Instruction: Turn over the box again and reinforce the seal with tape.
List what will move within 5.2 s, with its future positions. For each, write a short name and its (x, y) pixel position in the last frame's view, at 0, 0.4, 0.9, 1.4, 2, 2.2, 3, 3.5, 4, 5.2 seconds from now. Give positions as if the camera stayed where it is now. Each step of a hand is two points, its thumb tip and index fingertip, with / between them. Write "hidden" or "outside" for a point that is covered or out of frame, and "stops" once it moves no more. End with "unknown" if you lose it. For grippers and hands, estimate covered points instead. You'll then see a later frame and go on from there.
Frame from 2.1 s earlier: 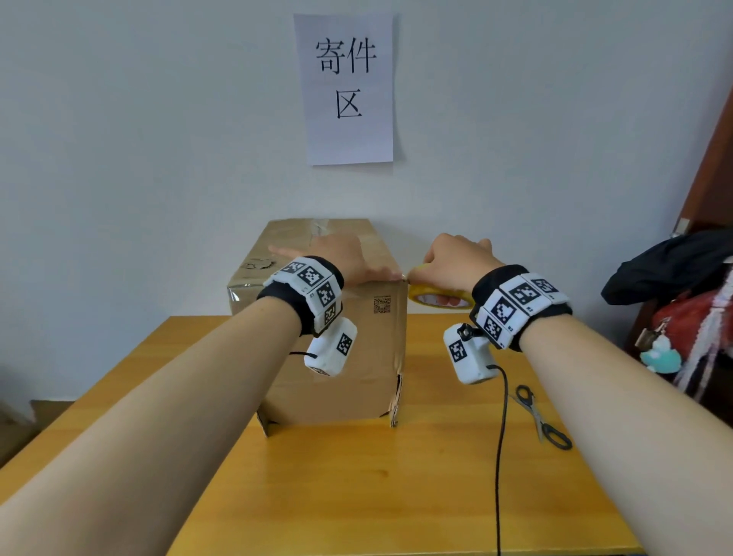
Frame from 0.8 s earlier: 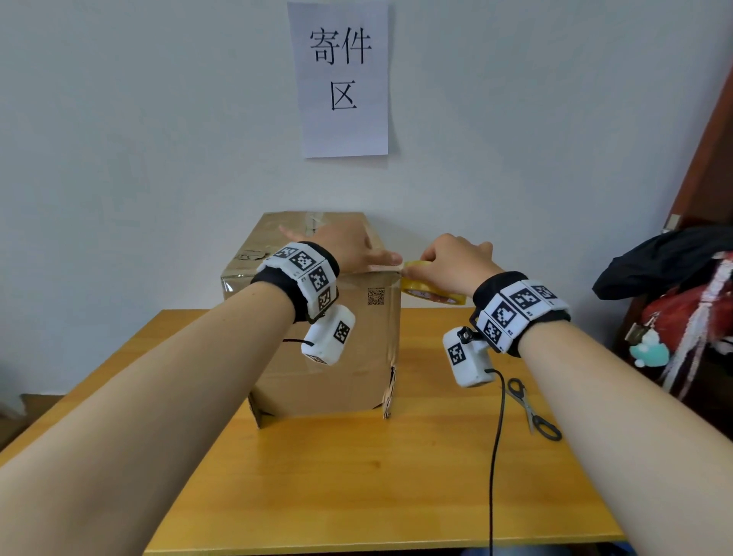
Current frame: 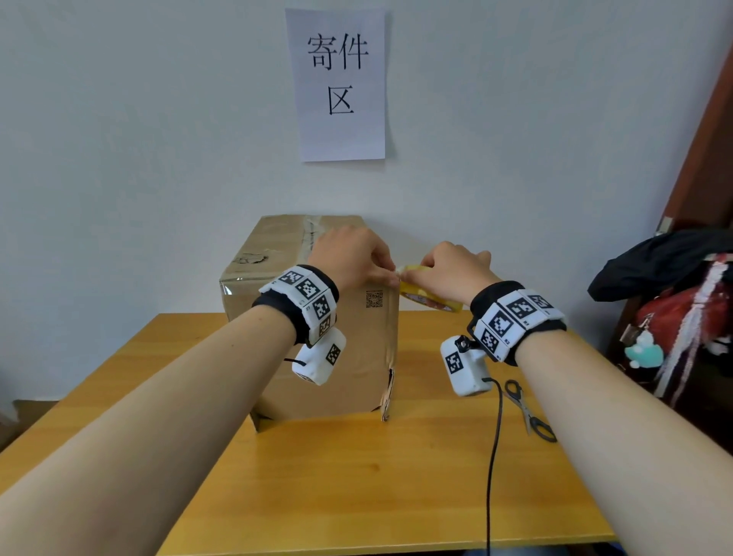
yellow packing tape roll: (431, 291) (431, 290) (425, 288) (420, 287) (419, 289) (419, 291) (417, 290) (402, 292) (397, 294) (395, 298)
left hand: (398, 279)/(388, 269) (376, 277)/(373, 270) (351, 275)/(345, 270) (321, 276)/(314, 281) (296, 278)/(291, 277) (303, 280)/(291, 281) (280, 274)/(278, 272) (240, 275)/(240, 262) (208, 273)/(210, 251) (370, 264)/(373, 263)
right hand: (403, 263)/(429, 289) (404, 264)/(430, 291) (404, 264)/(427, 293) (406, 265)/(428, 291) (405, 266)/(426, 296) (408, 267)/(426, 297) (406, 270)/(421, 299) (393, 272)/(408, 298) (384, 272)/(399, 298) (366, 278)/(384, 296)

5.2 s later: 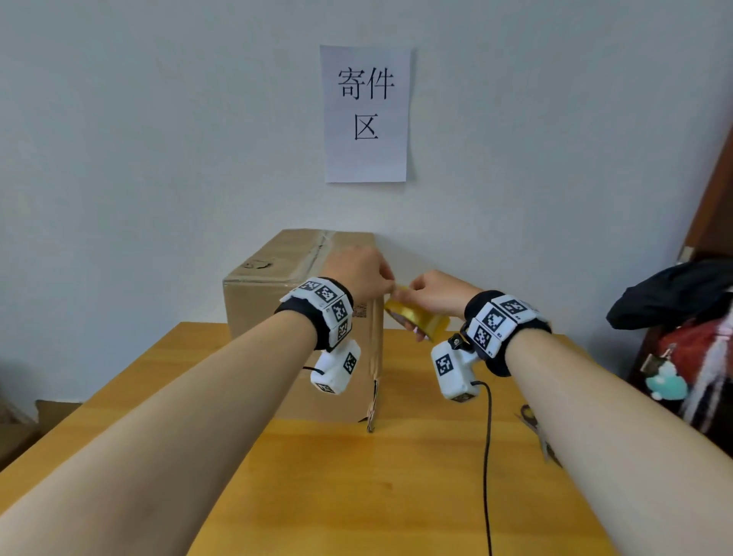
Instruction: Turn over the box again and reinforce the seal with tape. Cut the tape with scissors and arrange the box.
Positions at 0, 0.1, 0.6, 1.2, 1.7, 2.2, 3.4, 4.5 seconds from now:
brown cardboard box: (307, 324) (307, 324) (307, 324) (307, 324) (307, 324) (302, 321) (331, 320) (331, 320)
yellow packing tape roll: (416, 315) (418, 314) (420, 293) (415, 288) (416, 284) (389, 288) (426, 260) (436, 271)
black-handled scissors: (538, 433) (538, 433) (538, 433) (538, 433) (538, 433) (538, 433) (538, 433) (537, 417)
left hand: (393, 281)/(395, 280) (393, 279)/(396, 272) (394, 275)/(383, 268) (392, 275)/(384, 273) (387, 275)/(381, 272) (371, 278)/(368, 276) (409, 256)/(410, 255) (421, 261)/(418, 256)
right hand: (389, 295)/(404, 313) (395, 303)/(406, 311) (397, 294)/(412, 300) (395, 286)/(411, 292) (392, 287)/(413, 290) (364, 291)/(390, 293) (424, 287)/(425, 271) (542, 441)/(552, 437)

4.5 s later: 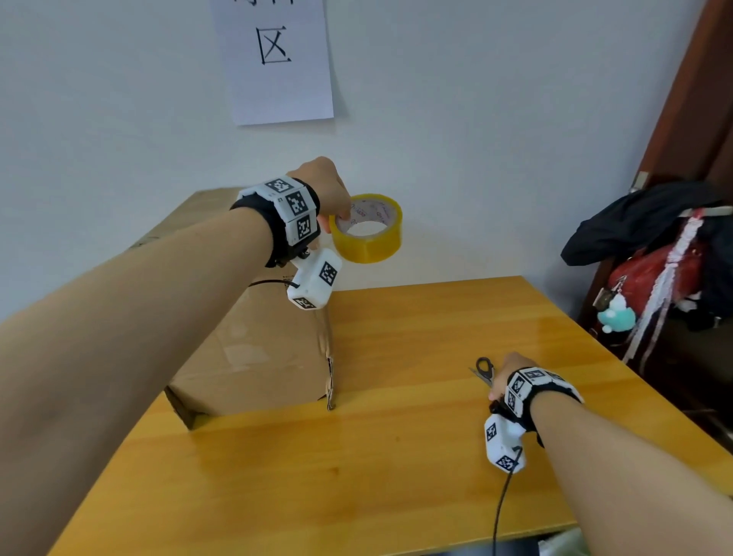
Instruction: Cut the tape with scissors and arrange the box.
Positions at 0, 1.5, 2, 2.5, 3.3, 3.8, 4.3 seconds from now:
yellow packing tape roll: (366, 228) (357, 216) stops
black-handled scissors: (488, 376) (358, 246) (355, 242) (346, 240) (363, 249) (357, 260) (348, 277)
left hand: (346, 218)/(344, 212) (340, 216)/(331, 209) stops
right hand: (494, 397)/(504, 391) (359, 261)/(370, 272) (360, 258)/(372, 269) (355, 256)/(367, 269) (367, 263)/(379, 273) (362, 272)/(375, 282) (358, 284)/(364, 294)

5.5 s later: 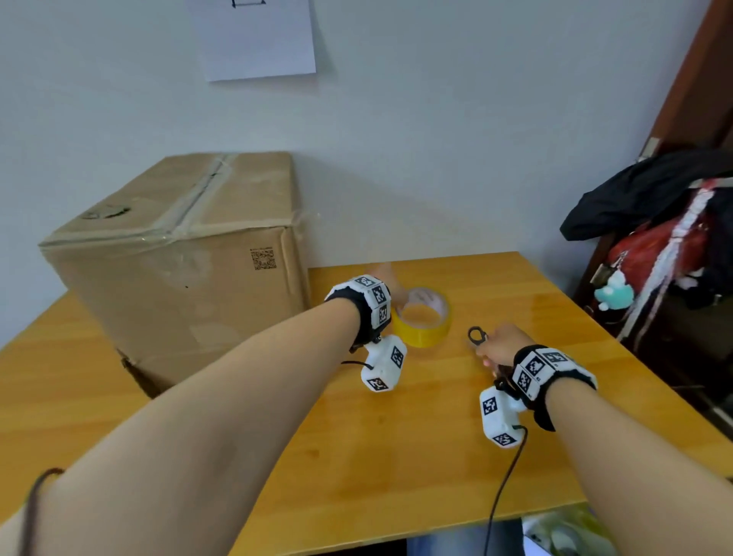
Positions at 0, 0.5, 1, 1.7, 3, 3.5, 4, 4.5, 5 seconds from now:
brown cardboard box: (189, 269) (189, 269) (189, 269) (189, 269) (189, 269) (186, 287) (214, 290) (242, 266) (256, 251)
yellow packing tape roll: (420, 316) (419, 348) (415, 357) stops
black-handled scissors: (482, 343) (481, 346) (423, 382) stops
left hand: (401, 305)/(394, 300) (407, 328)/(399, 328) (382, 209)/(398, 212) (281, 195)/(278, 207) (239, 211)/(280, 206) (91, 226)/(70, 233) (168, 231)/(181, 254) (88, 179)/(68, 168) (111, 181)/(121, 182)
right hand: (485, 355)/(489, 362) (476, 326)/(477, 327) (383, 218)/(374, 224) (298, 218)/(297, 227) (266, 203)/(287, 234) (289, 203)/(300, 232) (233, 209)/(264, 202) (335, 214)/(301, 195) (338, 190)/(364, 169)

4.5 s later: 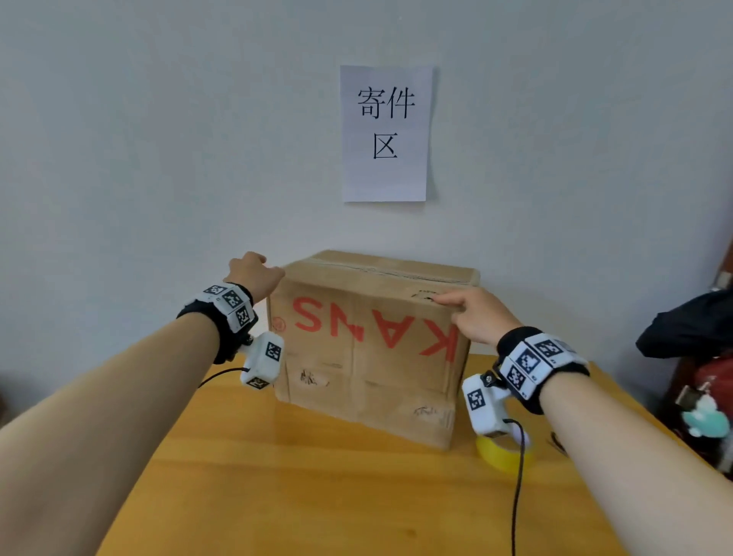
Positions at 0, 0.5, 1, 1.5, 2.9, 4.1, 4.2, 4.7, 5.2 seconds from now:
brown cardboard box: (372, 346) (377, 334) (363, 334) (358, 336) (353, 362) (368, 335) stops
yellow packing tape roll: (504, 447) (504, 447) (504, 447) (504, 447) (504, 447) (504, 447) (504, 447) (490, 439) (370, 439)
left hand: (280, 271)/(263, 261) (286, 272)/(287, 272) (279, 306)/(265, 319) (270, 316)/(257, 322) (261, 403)/(252, 408) (299, 316)/(294, 313) (332, 342)/(338, 349) (395, 369)/(387, 385) (380, 374)/(385, 380)
right hand: (456, 315)/(428, 298) (453, 295)/(470, 280) (423, 357)/(435, 356) (438, 342)/(445, 345) (440, 430)/(454, 412) (458, 337)/(455, 317) (465, 356)/(447, 350) (488, 425)/(498, 432) (430, 409)/(423, 410)

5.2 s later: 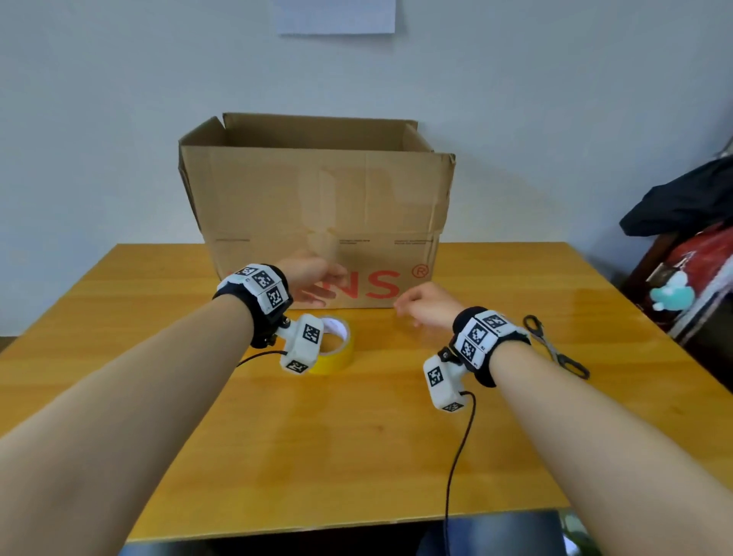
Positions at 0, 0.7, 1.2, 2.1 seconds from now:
yellow packing tape roll: (325, 344) (325, 344) (325, 344) (315, 355)
black-handled scissors: (553, 349) (447, 350) (386, 358) (376, 361)
left hand: (341, 271)/(348, 277) (390, 300)/(400, 308) (361, 312)/(369, 321) (333, 325)/(342, 332)
right hand: (400, 306)/(392, 307) (443, 342)/(446, 344) (385, 374)/(382, 329) (370, 367)/(384, 366)

